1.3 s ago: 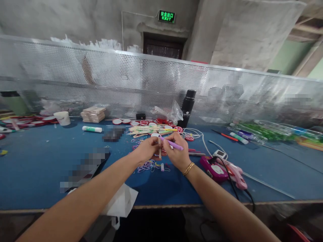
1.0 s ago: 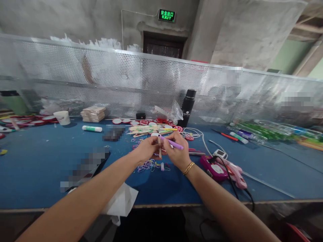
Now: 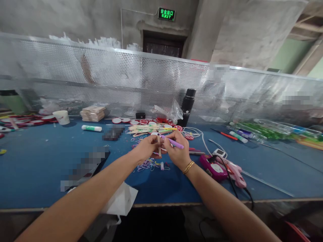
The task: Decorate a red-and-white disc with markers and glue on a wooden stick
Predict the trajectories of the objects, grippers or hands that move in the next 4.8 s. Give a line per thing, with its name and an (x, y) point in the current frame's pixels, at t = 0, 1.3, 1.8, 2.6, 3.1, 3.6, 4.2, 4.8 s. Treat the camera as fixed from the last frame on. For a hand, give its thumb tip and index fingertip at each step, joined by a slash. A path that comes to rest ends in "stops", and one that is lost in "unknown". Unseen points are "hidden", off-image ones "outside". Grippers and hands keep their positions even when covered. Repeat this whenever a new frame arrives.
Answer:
purple marker: (173, 142) (171, 142) (172, 142) (172, 140) (179, 140) (174, 139) (173, 140) (171, 141)
right hand: (166, 138)/(166, 140) (165, 138)/(166, 141) (165, 138)/(166, 141) (163, 138)/(164, 131) (173, 133)/(167, 128) (167, 137)/(166, 136) (167, 138)/(166, 139) (165, 139)/(165, 141)

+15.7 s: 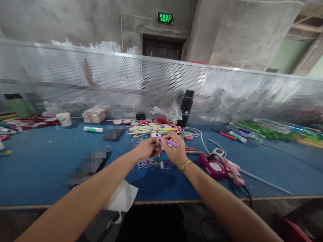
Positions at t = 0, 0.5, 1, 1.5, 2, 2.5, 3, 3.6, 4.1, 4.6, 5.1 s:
right hand: (164, 139)/(164, 142) (165, 138)/(165, 141) (164, 139)/(164, 141) (165, 139)/(164, 141) (164, 139)/(164, 141) (164, 138)/(164, 140) (166, 135)/(162, 132) (169, 133)/(163, 131) (165, 137)/(165, 138) (165, 138)/(167, 141) (163, 139)/(166, 141)

